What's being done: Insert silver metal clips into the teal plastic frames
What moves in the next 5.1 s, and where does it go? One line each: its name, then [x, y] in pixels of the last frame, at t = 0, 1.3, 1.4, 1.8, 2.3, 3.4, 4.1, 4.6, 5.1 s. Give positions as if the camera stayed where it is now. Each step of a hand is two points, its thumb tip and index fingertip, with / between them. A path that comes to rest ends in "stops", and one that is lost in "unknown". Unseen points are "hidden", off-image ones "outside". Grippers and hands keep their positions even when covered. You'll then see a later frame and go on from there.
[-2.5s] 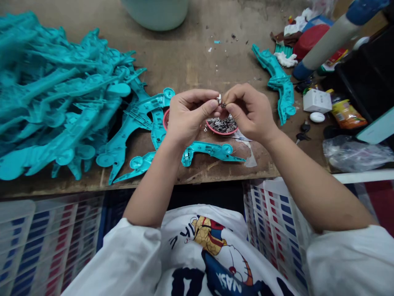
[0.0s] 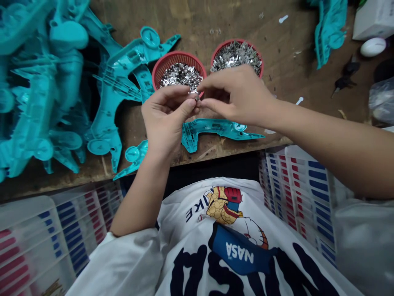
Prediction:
silver metal clip: [196, 98] [209, 126] hidden hidden hidden hidden hidden hidden hidden
left hand: [198, 94]/[190, 92] [209, 142]/[214, 131] [209, 142]/[214, 130] [208, 142]/[210, 131] [207, 125]/[206, 125] [212, 138]/[212, 129] [210, 138]/[212, 129] [208, 137]/[214, 126] [206, 136]/[208, 123]
right hand: [201, 107]/[197, 106] [215, 126]/[209, 127] [219, 120]/[212, 121] [231, 105]/[228, 110] [218, 124]/[215, 124] [217, 117]/[216, 125] [217, 119]/[218, 123] [248, 92]/[242, 97] [248, 111]/[252, 111]

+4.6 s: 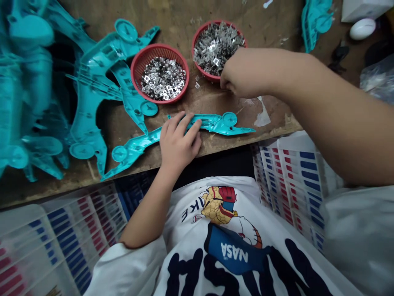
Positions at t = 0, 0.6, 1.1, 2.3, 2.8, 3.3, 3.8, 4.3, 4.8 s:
teal plastic frame: [175, 129] [174, 128] [176, 127] [175, 126] [175, 126] [174, 126] [174, 126] [173, 130] outside
small thin screwdriver: hidden [220, 96] [211, 113] hidden [203, 91] [202, 92] [203, 93] [214, 97] [216, 95]
left hand: [196, 135]/[202, 122] [195, 133]/[196, 120] [198, 133]/[197, 114] [194, 132]/[192, 104] [195, 133]/[201, 113] [194, 132]/[201, 114] [195, 132]/[199, 114] [192, 137]/[200, 124] [168, 153]/[173, 147]
right hand: [233, 85]/[229, 90] [235, 105]/[239, 104] [222, 118]/[222, 114] unknown

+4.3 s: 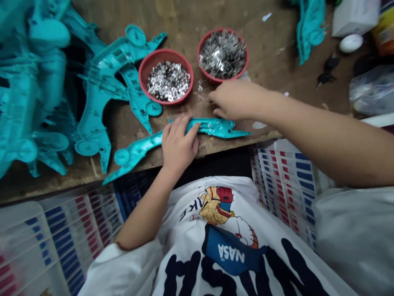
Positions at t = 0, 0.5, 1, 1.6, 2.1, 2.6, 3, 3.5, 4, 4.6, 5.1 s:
teal plastic frame: [175, 132] outside outside outside outside outside outside outside outside outside outside
left hand: [193, 139]/[201, 127] [170, 153]/[177, 146] [178, 139]/[183, 138] stops
right hand: [210, 114]/[207, 106] [234, 20]/outside [306, 10]/[312, 5] [282, 54]/outside [319, 3]/outside [294, 28]/outside [282, 52]/outside [294, 33]/outside outside outside [276, 1]/outside

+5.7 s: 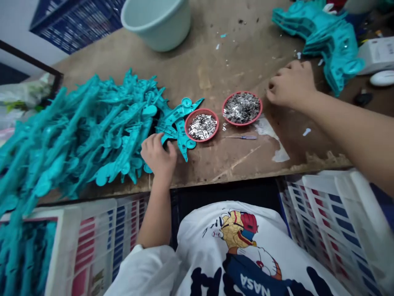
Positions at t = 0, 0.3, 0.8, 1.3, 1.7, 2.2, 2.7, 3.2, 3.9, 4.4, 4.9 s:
teal plastic frame: [167, 126] [165, 127] [174, 132] [199, 163] stops
silver metal clip: hidden hidden hidden hidden [241, 104] [242, 95] [220, 144] [224, 154] stops
left hand: [172, 143]/[166, 134] [164, 151]/[154, 138] [167, 162]/[161, 145] [188, 177]/[193, 162] [211, 174]/[216, 166] stops
right hand: [267, 92]/[274, 88] [268, 93]/[274, 92] [258, 95]/[256, 92] [240, 117]/[241, 117] [238, 111]/[238, 109] [243, 99]/[241, 99] [225, 147]/[216, 150] [227, 152]/[224, 156] [225, 154]/[223, 156] stops

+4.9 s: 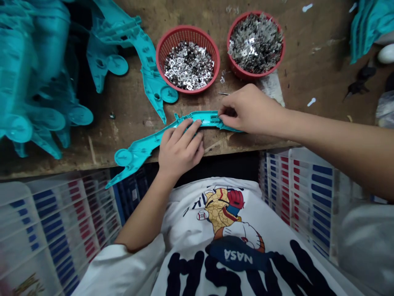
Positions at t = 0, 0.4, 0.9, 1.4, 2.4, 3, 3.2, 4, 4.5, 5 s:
teal plastic frame: [181, 125] [181, 125] [181, 126] [180, 126] [188, 124] [192, 124] [191, 124] [197, 121] [192, 128] [191, 128]
silver metal clip: hidden hidden hidden hidden hidden [193, 74] [200, 74] [214, 103] [212, 122] [212, 124]
left hand: [200, 143]/[205, 135] [200, 143]/[205, 135] [200, 143]/[205, 136] [200, 143]/[205, 137] [188, 82]/[184, 86] [198, 77]/[188, 73] [199, 77]/[199, 75] [214, 116]/[212, 106] [212, 143]/[221, 136] [212, 143]/[221, 136]
right hand: [220, 118]/[217, 119] [218, 120]/[217, 120] [221, 118]/[218, 119] [217, 121]/[217, 121] [217, 121]/[214, 120] [221, 110]/[213, 112] [227, 89]/[209, 85] [222, 100]/[210, 106] [220, 121]/[214, 125] [221, 122]/[220, 125]

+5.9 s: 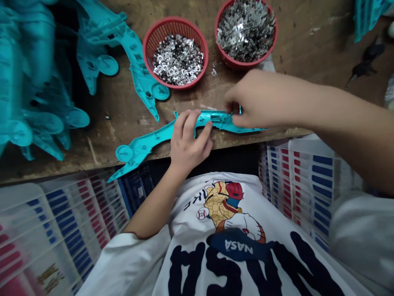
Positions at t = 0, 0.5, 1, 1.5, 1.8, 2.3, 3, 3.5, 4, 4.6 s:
teal plastic frame: [182, 125] [182, 124] [182, 123] [183, 124] [183, 125] [183, 124] [183, 122] [152, 93] outside outside
small thin screwdriver: [229, 113] [217, 116] [218, 118] [229, 85] [230, 81] [224, 92] [214, 86] [221, 86] [227, 86] [227, 86]
left hand: [206, 136]/[211, 123] [208, 134]/[209, 110] [205, 132]/[209, 107] [205, 131]/[213, 114] [207, 133]/[214, 114] [207, 132]/[213, 114] [206, 131]/[212, 114] [187, 151]/[183, 145] [110, 92]/[82, 57] outside
right hand: [236, 113]/[233, 112] [232, 116]/[229, 116] [234, 117]/[231, 120] [220, 106]/[219, 107] [220, 105]/[217, 106] [220, 109]/[215, 110] [221, 106]/[217, 97] [221, 93]/[197, 60] [301, 14]/outside [290, 17]/outside

